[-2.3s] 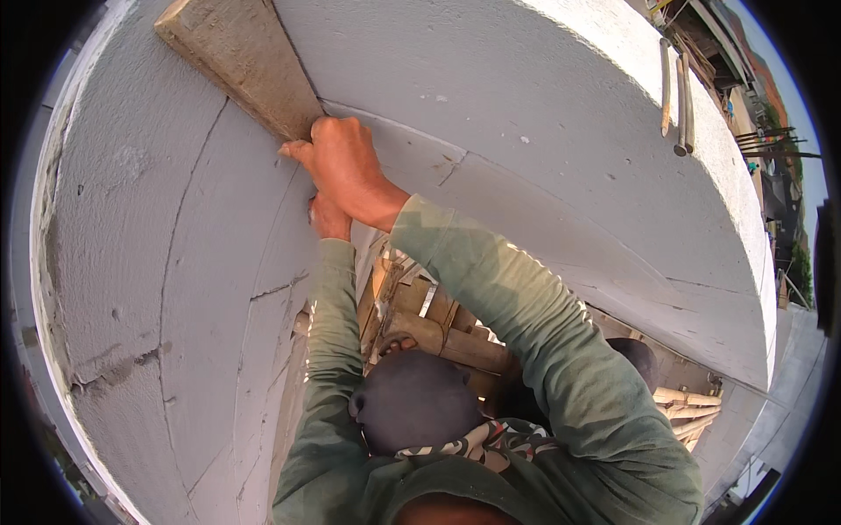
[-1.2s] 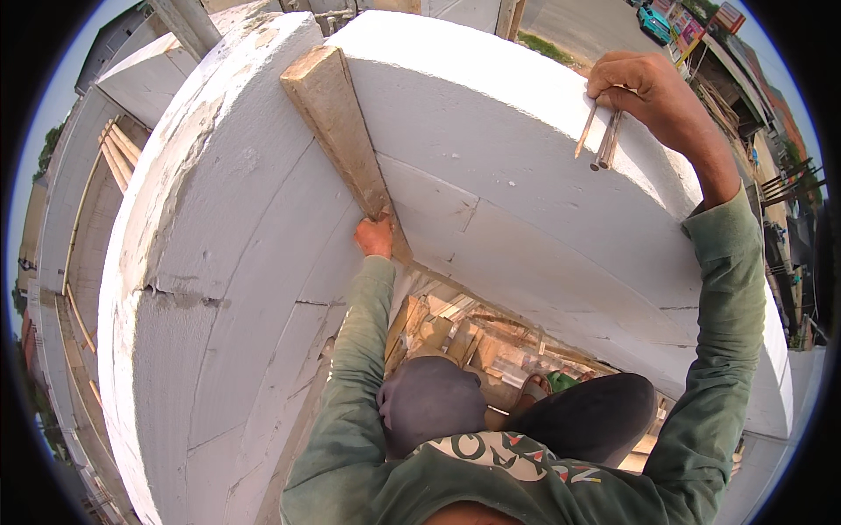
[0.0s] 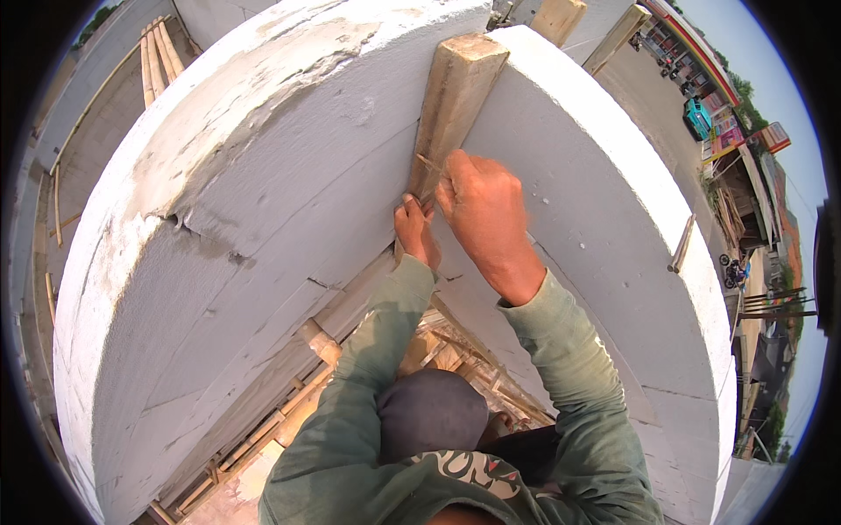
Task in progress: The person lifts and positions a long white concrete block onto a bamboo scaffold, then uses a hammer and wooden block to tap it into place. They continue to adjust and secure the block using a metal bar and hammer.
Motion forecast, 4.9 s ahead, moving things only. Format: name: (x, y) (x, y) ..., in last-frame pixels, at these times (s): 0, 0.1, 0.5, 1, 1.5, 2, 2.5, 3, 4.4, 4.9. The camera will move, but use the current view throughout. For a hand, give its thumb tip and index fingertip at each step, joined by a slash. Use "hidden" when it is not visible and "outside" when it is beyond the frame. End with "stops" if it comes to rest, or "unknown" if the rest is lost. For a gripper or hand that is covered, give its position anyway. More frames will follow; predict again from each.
wooden plank: (440, 138) (441, 133) (433, 128) (387, 172) (395, 174) (406, 143) (418, 126) (419, 126) (435, 128) (435, 126)
claw hammer with green handle: hidden hidden hidden (579, 502) (493, 482) (568, 395) (519, 228) (500, 225) (475, 224) (470, 223)
left hand: (417, 192)/(421, 199) (420, 188)/(426, 194) (391, 149)/(421, 151) (352, 117)/(373, 152) (364, 114)/(382, 155) (381, 145)/(393, 159) (392, 149)/(404, 152) (394, 149)/(406, 160) (404, 155)/(420, 164) (406, 156)/(426, 165)
right hand: (450, 178)/(462, 186) (443, 173)/(454, 180) (442, 163)/(455, 173) (546, 429)/(544, 424) (485, 479)/(494, 489) (557, 409)/(562, 395) (472, 253)/(473, 226) (464, 250)/(480, 236) (455, 249)/(455, 245) (448, 246)/(454, 232)

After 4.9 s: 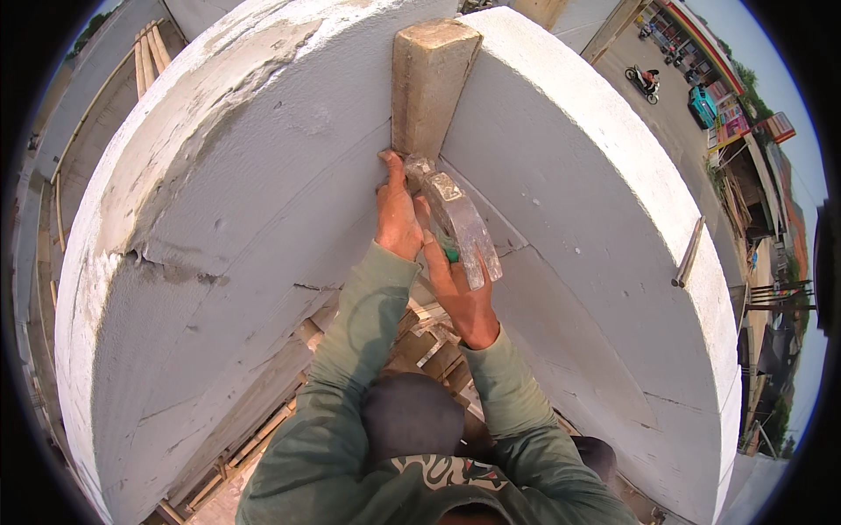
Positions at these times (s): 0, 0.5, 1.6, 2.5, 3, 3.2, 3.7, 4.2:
claw hammer with green handle: (449, 230) (485, 251) (487, 301) (525, 399) (533, 431) (522, 466) (498, 483) (498, 479)
left hand: (389, 154)/(414, 162) (385, 154)/(397, 168) (398, 225)/(397, 206) (371, 316)/(368, 311) (399, 263)/(400, 257) (443, 254)/(441, 249) (504, 327)/(505, 318) (508, 375)/(521, 371)
right hand: (432, 251)/(439, 235) (455, 257)/(462, 241) (464, 313)/(474, 314) (523, 410)/(534, 409) (522, 449)/(526, 452) (501, 472)/(509, 475) (470, 481)/(483, 486) (470, 474)/(480, 481)

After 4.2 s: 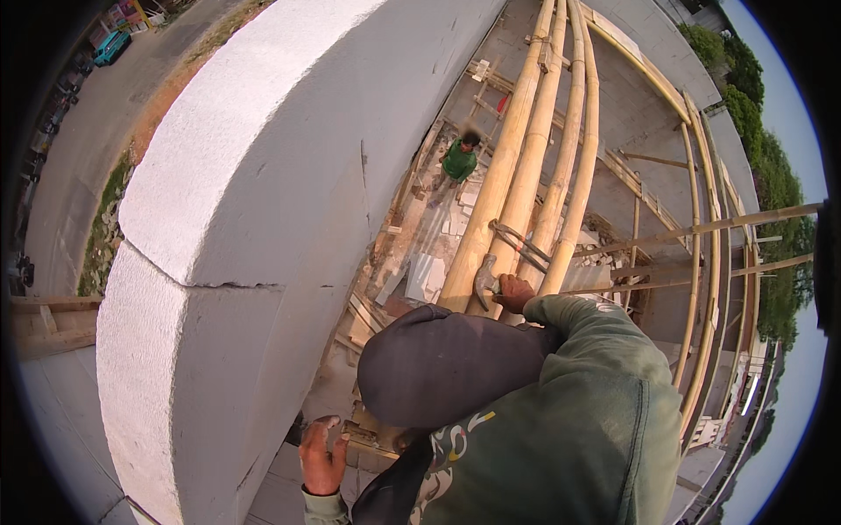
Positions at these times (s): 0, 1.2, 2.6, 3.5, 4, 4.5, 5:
claw hammer with green handle: (491, 286) (555, 267) (555, 267) hidden hidden hidden hidden
left hand: (341, 439)/(333, 423) (281, 252)/(237, 192) outside outside outside outside outside
right hand: (495, 300)/(502, 282) (638, 423)/(635, 423) (706, 155)/(705, 173) outside (639, 23)/(642, 31) outside outside

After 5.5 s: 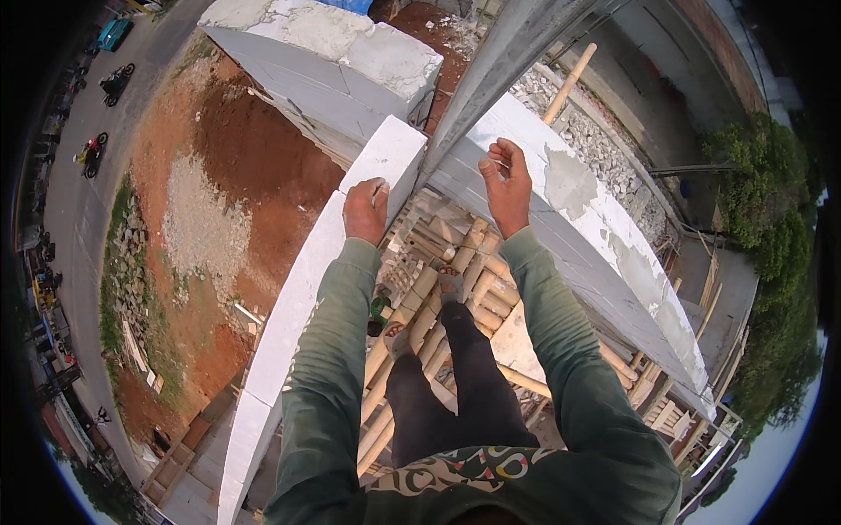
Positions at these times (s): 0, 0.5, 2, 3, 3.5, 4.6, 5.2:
left hand: (382, 190)/(380, 183) (435, 187)/(426, 177) (411, 116)/(404, 118) (418, 123)/(412, 122) (419, 128)/(415, 124) (418, 126)/(413, 124) (424, 85)/(438, 96)
right hand: (488, 160)/(495, 146) (454, 90)/(449, 97) (462, 103)/(465, 101) (463, 106)/(467, 105) (468, 111)/(469, 108) (436, 81)/(438, 85) (478, 11)/(475, 22)

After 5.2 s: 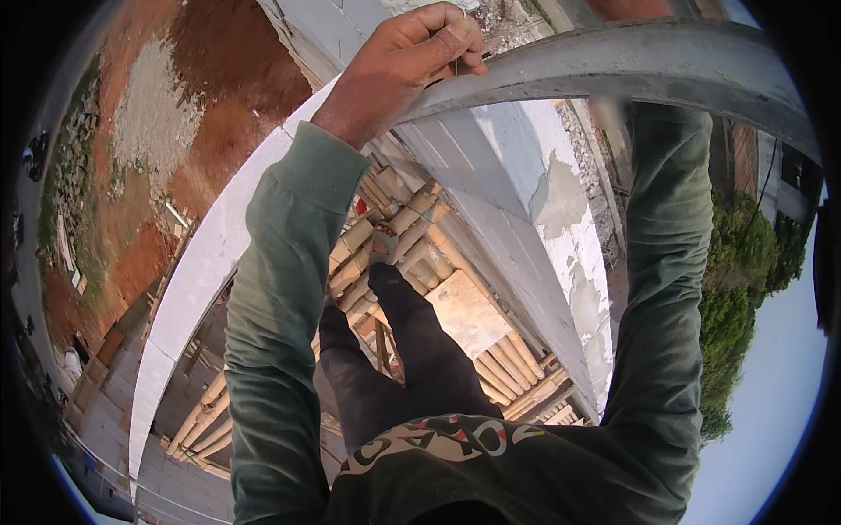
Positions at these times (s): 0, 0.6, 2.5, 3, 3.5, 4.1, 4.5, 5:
left hand: (463, 29)/(472, 52) (443, 28)/(455, 52) (253, 324)/(249, 319) (258, 313)/(255, 305) (275, 305)/(270, 296) (297, 321)/(278, 309) (311, 322)/(298, 313) (327, 234)/(321, 222)
right hand: outside outside (388, 341)/(390, 336) (384, 342)/(386, 338) (384, 345)/(385, 338) (382, 344)/(385, 338) (379, 333)/(383, 330) (395, 154)/(398, 147)

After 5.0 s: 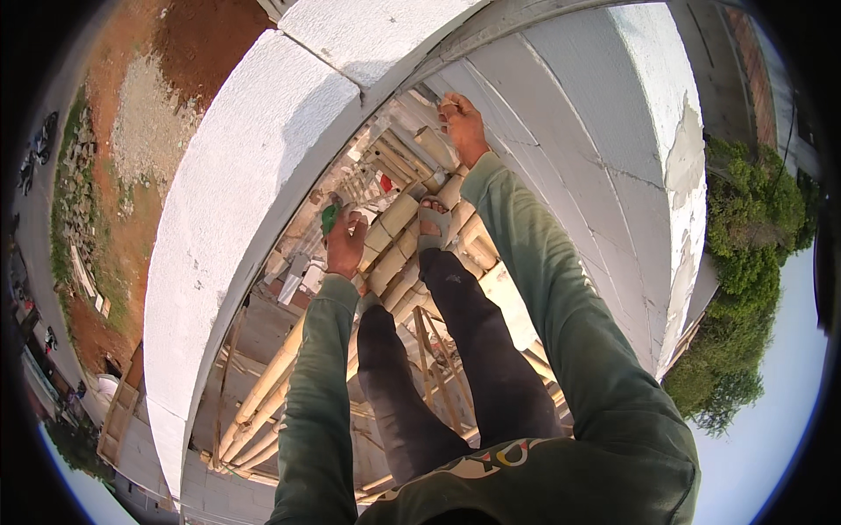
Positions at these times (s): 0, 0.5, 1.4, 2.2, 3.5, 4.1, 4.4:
thin white string: hidden hidden hidden (604, 108) hidden outside (508, 71)
left hand: (363, 219)/(352, 204) (390, 141)/(386, 134) (433, 80)/(420, 53) (436, 80)/(424, 65) unknown
right hand: (444, 104)/(445, 95) (404, 72)/(411, 62) (489, 64)/(486, 64) (626, 57)/(608, 57) unknown

